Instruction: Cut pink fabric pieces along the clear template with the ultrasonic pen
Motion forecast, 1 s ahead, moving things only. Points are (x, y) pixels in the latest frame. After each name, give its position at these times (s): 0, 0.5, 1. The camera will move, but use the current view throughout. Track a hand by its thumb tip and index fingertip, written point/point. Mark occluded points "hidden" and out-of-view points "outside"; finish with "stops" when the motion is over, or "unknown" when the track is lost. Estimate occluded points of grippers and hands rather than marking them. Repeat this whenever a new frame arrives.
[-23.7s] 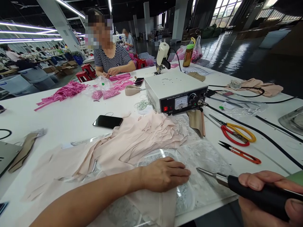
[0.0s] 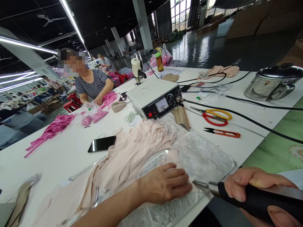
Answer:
right hand: (263, 203)/(257, 186) (250, 190)/(255, 190) unknown

